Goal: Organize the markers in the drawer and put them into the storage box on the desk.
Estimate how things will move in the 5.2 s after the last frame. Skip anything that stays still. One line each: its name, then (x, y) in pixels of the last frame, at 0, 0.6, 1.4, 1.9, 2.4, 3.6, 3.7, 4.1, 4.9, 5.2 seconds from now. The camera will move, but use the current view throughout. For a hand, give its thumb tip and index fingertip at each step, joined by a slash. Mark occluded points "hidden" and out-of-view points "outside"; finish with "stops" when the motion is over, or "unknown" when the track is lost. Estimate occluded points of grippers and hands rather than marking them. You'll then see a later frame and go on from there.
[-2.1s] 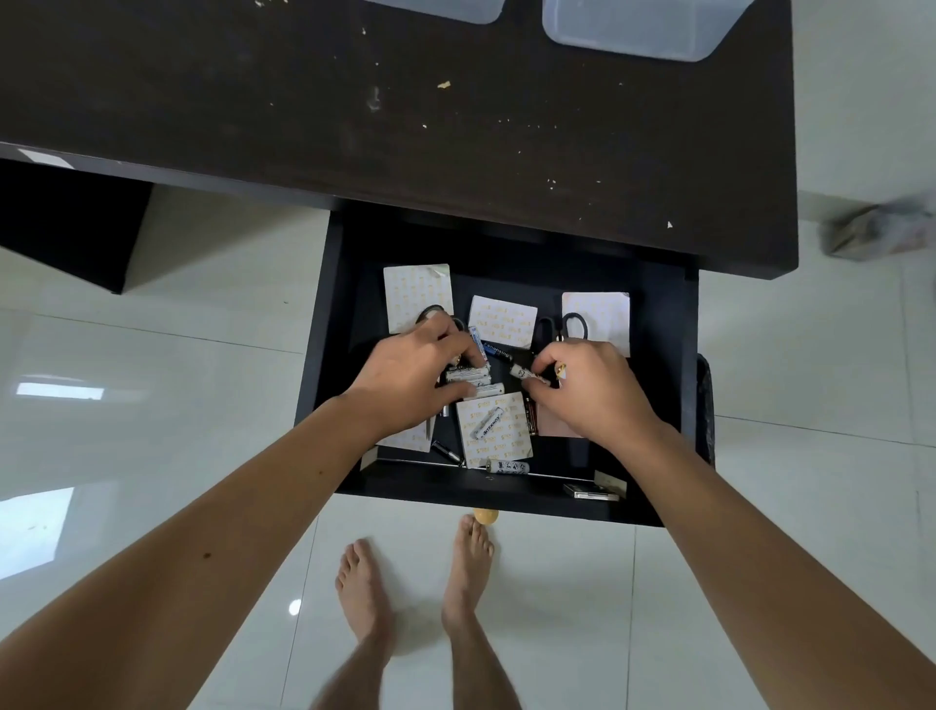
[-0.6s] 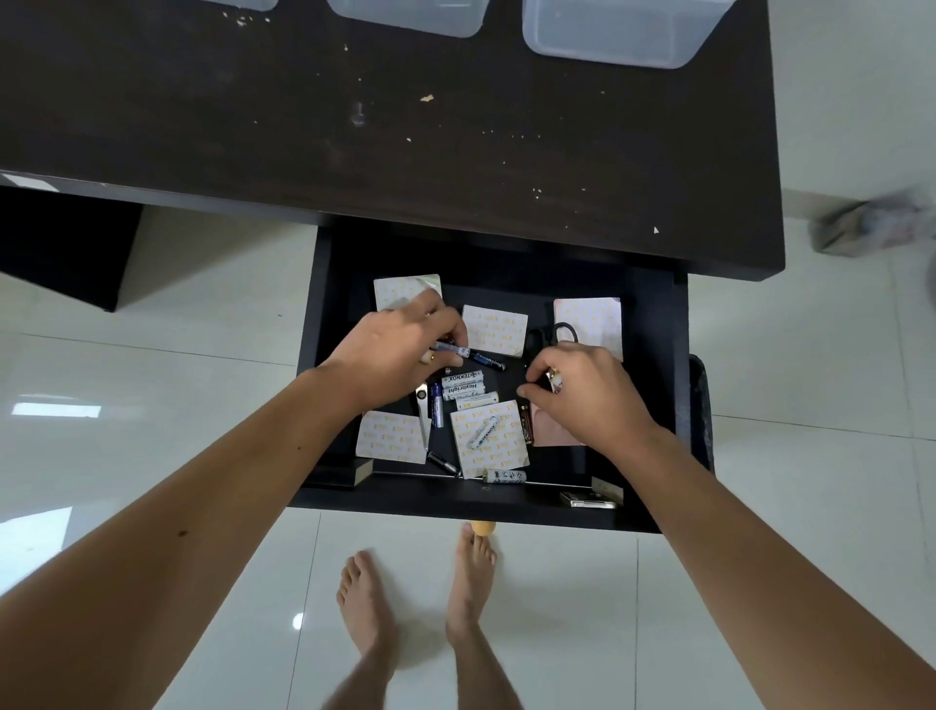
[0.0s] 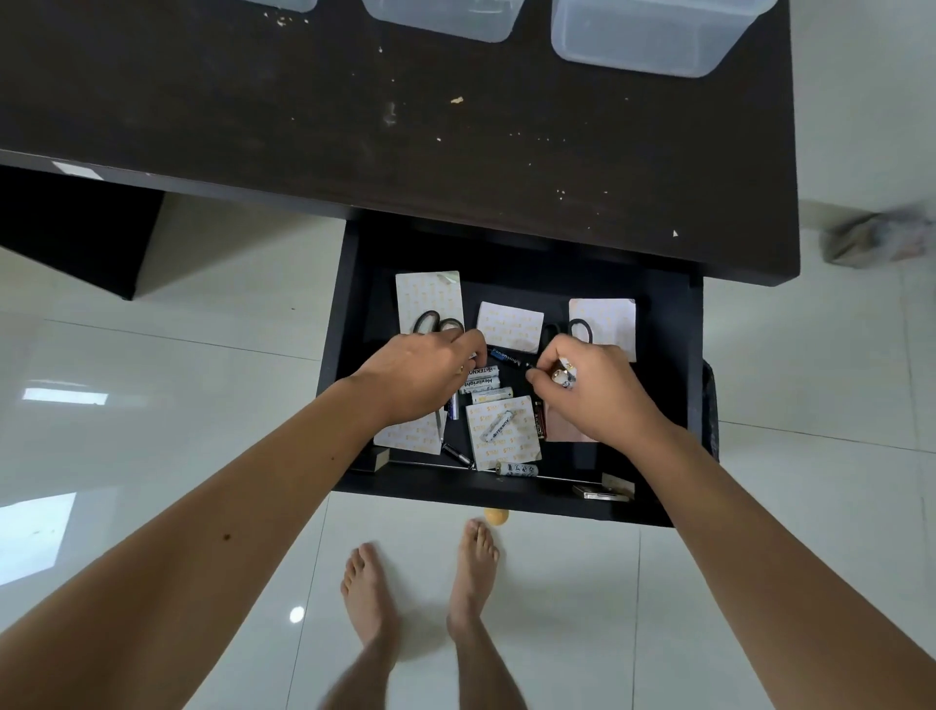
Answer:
bunch of small markers: (474, 366) (474, 375) (438, 357) (426, 367) (435, 379) (439, 368) (440, 359) (436, 360) (434, 365) (440, 382)
bunch of small markers: (563, 375) (537, 362) (529, 378) (516, 377) (505, 388) (553, 382) (546, 395) (536, 403) (537, 446) (548, 447)
left hand: (468, 359)/(478, 351) (486, 381)/(476, 361) (442, 362)/(455, 350) (453, 378)/(436, 369) (462, 400)/(466, 381) (467, 377)/(460, 361) (466, 367)/(479, 329) (472, 364)/(477, 354) (471, 373)/(458, 364) (479, 390)/(477, 377)
right hand: (532, 375)/(541, 377) (511, 366)/(508, 356) (485, 395)/(500, 388) (493, 397)/(501, 375) (498, 400)/(508, 386) (516, 405)/(515, 390) (508, 423)/(523, 411) (508, 419)/(517, 409) (514, 469)/(507, 456) (522, 471)/(519, 461)

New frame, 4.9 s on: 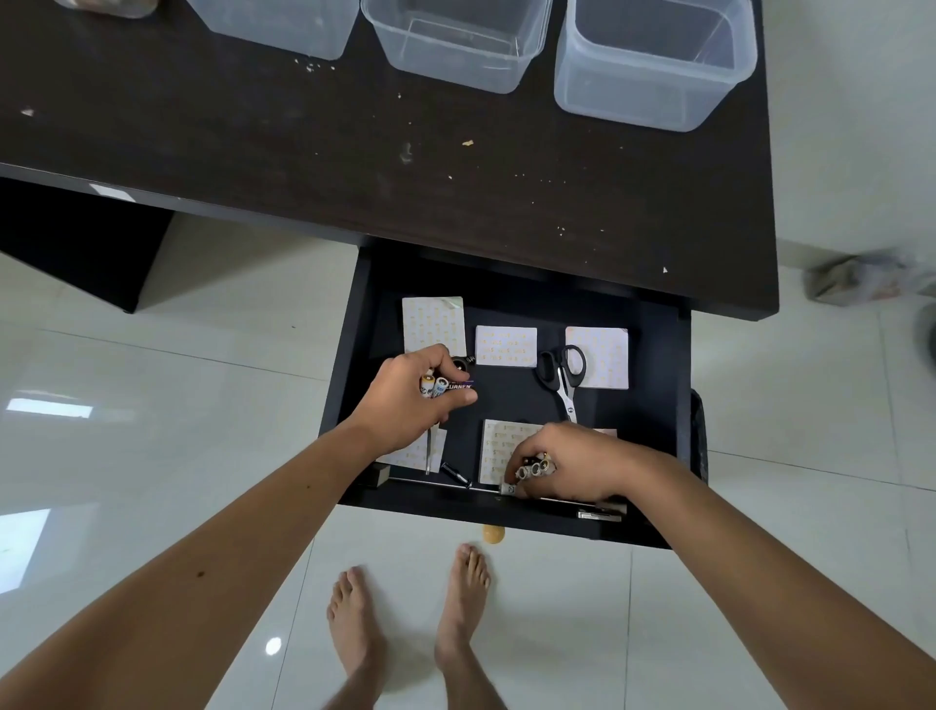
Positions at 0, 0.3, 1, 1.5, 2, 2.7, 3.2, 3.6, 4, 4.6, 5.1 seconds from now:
bunch of small markers: (437, 385) (443, 402) (442, 449) (440, 436) (434, 396) (423, 390) (432, 392) (437, 394) (435, 392) (331, 353) (353, 350)
bunch of small markers: (534, 467) (545, 468) (594, 425) (591, 424) (567, 439) (556, 441) (588, 418) (566, 405) (550, 395) (480, 370) (508, 372)
left hand: (472, 394)/(460, 385) (480, 410)/(478, 398) (450, 476)/(463, 456) (462, 462)/(462, 451) (456, 400)/(468, 378) (456, 397)/(443, 393) (464, 390)/(452, 357) (457, 386)/(460, 360) (456, 384)/(447, 375) (362, 345)/(377, 311) (395, 348)/(391, 332)
right hand: (511, 489)/(504, 476) (519, 490)/(516, 481) (575, 445)/(583, 435) (556, 448)/(571, 440) (543, 465)/(534, 407) (533, 465)/(537, 433) (549, 433)/(562, 423) (533, 414)/(533, 403) (509, 407)/(518, 400) (458, 373)/(457, 355) (465, 376)/(477, 377)

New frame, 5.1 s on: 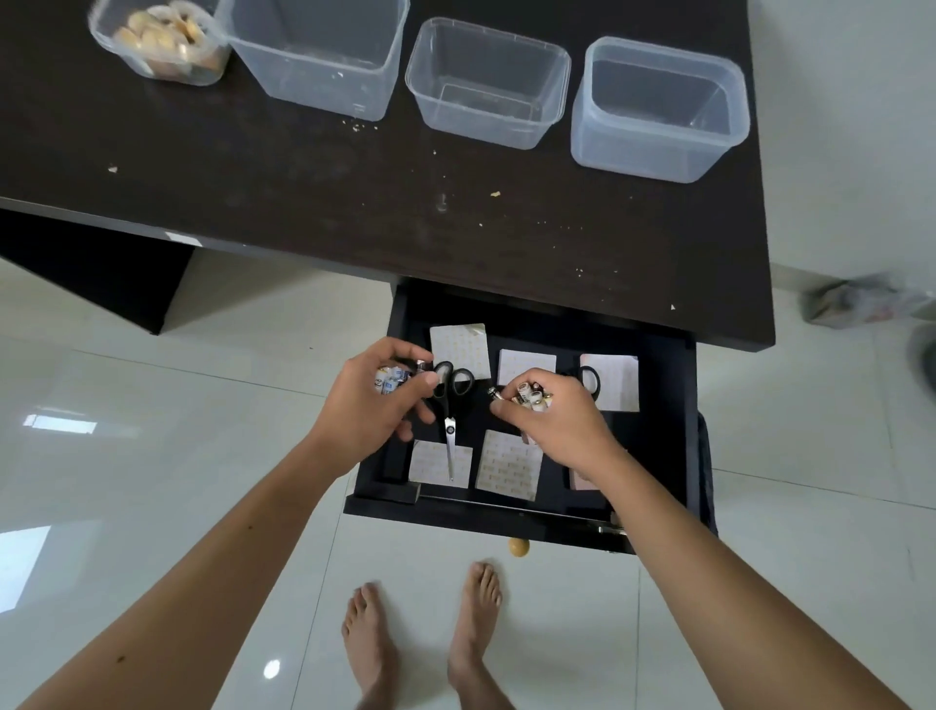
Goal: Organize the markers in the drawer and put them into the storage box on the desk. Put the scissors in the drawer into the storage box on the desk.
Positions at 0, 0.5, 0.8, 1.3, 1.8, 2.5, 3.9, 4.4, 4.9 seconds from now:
bunch of small markers: (392, 378) (367, 273) (294, 115) outside (309, 75) stops
bunch of small markers: (529, 397) (510, 262) (432, 100) outside (341, 88) stops
black-handled scissors: (450, 411) (450, 411) (450, 411) (450, 411) (450, 411) (450, 411) (454, 410) (465, 391) (433, 200)
black-handled scissors: (582, 394) (582, 394) (582, 394) (582, 394) (582, 394) (582, 394) (579, 404) (581, 398) (568, 193)
left hand: (433, 377)/(429, 362) (417, 263)/(416, 248) (344, 98)/(335, 83) outside outside outside (472, 422)/(427, 354) (484, 402)/(458, 353) (453, 189)/(434, 123)
right hand: (493, 401)/(504, 402) (467, 265)/(470, 256) (376, 87)/(391, 72) outside (318, 16)/outside outside (580, 434)/(584, 434) (589, 435)/(593, 435) (615, 210)/(606, 198)

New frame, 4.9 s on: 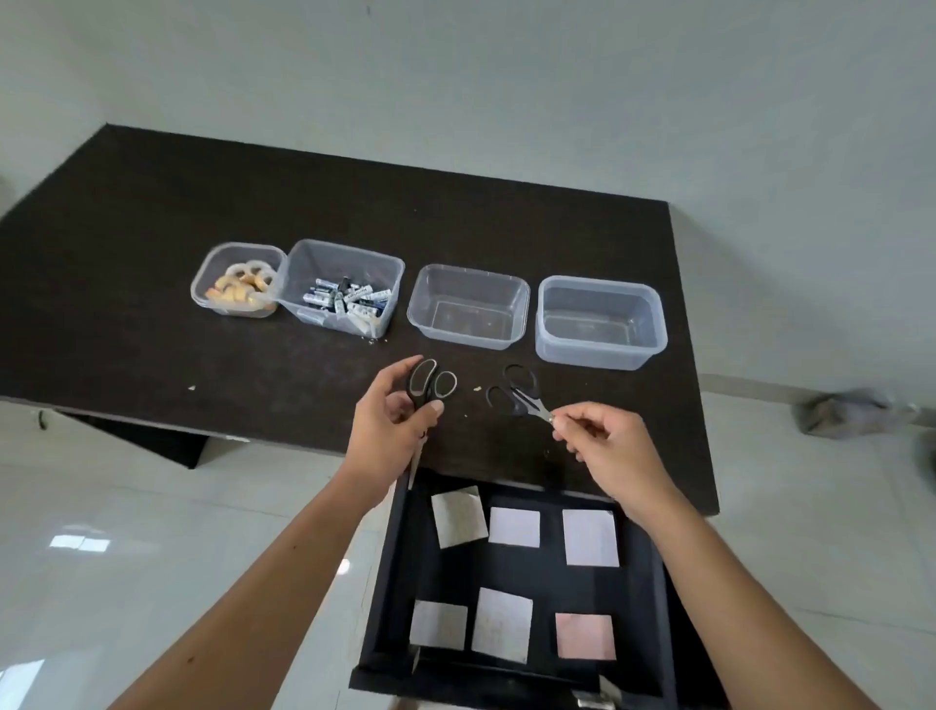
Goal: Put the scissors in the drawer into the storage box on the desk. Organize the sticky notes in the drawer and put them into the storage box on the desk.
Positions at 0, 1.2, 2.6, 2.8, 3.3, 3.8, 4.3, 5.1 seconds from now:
black-handled scissors: (426, 405) (463, 316) stops
black-handled scissors: (526, 401) (474, 310) stops
greenish square sticky note pad: (459, 517) (459, 517) (461, 512) (463, 512) (463, 531) (467, 542) (495, 555) (481, 542)
yellow-patterned square sticky note pad: (503, 625) (503, 625) (501, 626) (500, 628) (513, 622) (530, 593) (528, 561) (491, 540)
left hand: (438, 408)/(423, 363) (455, 290)/(447, 267) (462, 535)/(453, 492) (462, 537)/(444, 487) (473, 557)/(455, 506) (470, 547)/(469, 513) (495, 572)/(502, 519) (489, 578)/(491, 522)
right hand: (559, 421)/(549, 417) (523, 293)/(518, 289) (513, 627)/(514, 595) (515, 630)/(516, 602) (523, 628)/(522, 612) (542, 586)/(532, 568) (546, 550)/(536, 524) (582, 549)/(580, 521)

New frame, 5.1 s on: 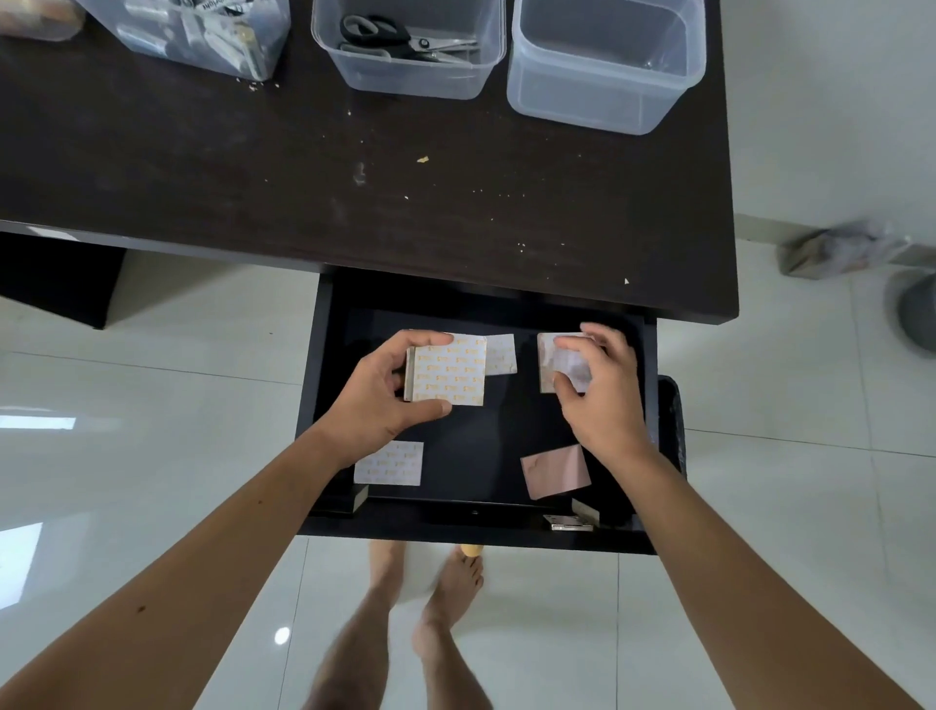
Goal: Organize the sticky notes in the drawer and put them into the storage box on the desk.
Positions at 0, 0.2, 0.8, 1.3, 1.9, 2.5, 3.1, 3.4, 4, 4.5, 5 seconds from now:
pale pink square sticky note pad: (567, 362) (561, 366) (524, 406) (458, 374) (444, 402) (451, 403) (473, 407) (444, 397) (433, 381) hidden hidden
small lilac patterned sticky note pad: (494, 354) (494, 354) (494, 354) (490, 355) (484, 355) (529, 363) (477, 380) (447, 372) (437, 359) (443, 369) hidden
small salmon pink sticky note pad: (556, 471) (556, 471) (556, 471) (556, 471) (556, 471) (556, 471) (556, 471) (553, 468) (530, 430) (494, 351) (439, 359)
left hand: (447, 411)/(449, 346) (441, 405)/(441, 342) (439, 404)/(438, 338) (457, 424)/(447, 313) (446, 447)/(439, 369) (453, 450)/(447, 365) (464, 410)/(466, 354) (438, 408)/(437, 349) (430, 395)/(426, 340) (447, 400)/(443, 339) (429, 406)/(416, 338)
right hand: (560, 378)/(559, 347) (555, 388)/(565, 334) (549, 397)/(528, 376) (482, 368)/(473, 335) (495, 386)/(498, 329) (532, 402)/(545, 343) (494, 417)/(507, 341) (532, 475)/(518, 431) (535, 459)/(522, 405) (493, 392)/(495, 328) (440, 398)/(435, 328)

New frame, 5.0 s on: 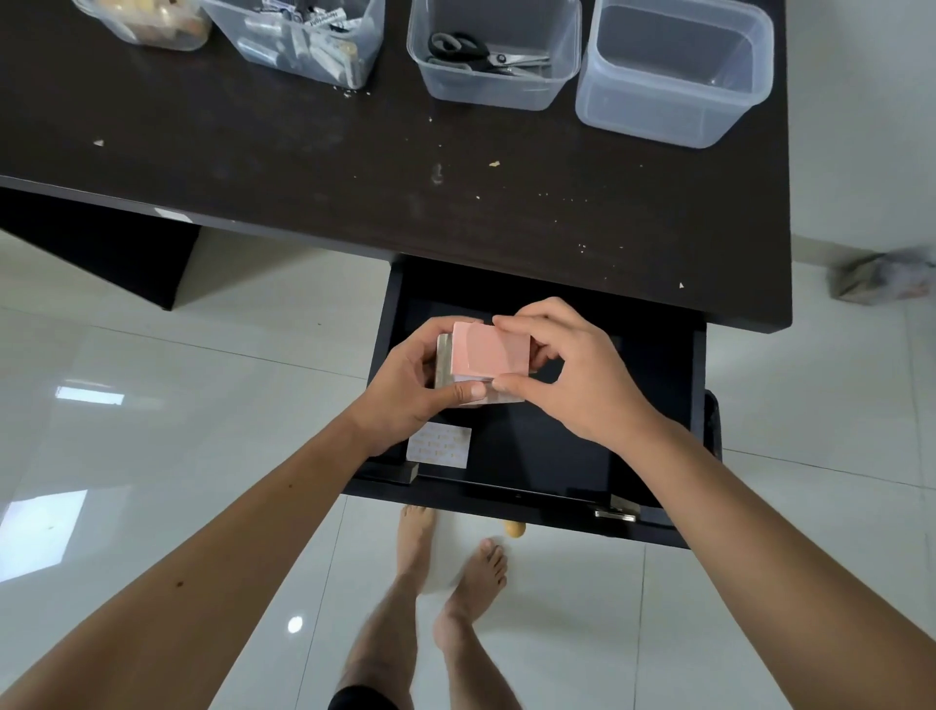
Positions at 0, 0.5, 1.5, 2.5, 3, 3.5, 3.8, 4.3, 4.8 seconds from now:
small salmon pink sticky note pad: (490, 351) (444, 349) (386, 333) (510, 300) hidden hidden hidden hidden hidden
small white patterned sticky note pad: (439, 445) (439, 445) (438, 450) (529, 294) (590, 157) (707, 5) outside (677, 36) (675, 44)
left hand: (489, 388)/(479, 326) (444, 380)/(437, 323) (388, 365)/(377, 311) (508, 336)/(507, 260) (570, 212)/(575, 126) outside/(633, 9) outside (652, 49)/(642, 55) (653, 45)/(628, 53)
right hand: (498, 382)/(498, 317) (462, 371)/(462, 316) (452, 454)/(442, 431) (542, 285)/(528, 259) (613, 165)/(627, 138) (728, 10)/(723, 25) outside (690, 24)/(682, 58) (683, 37)/(691, 52)

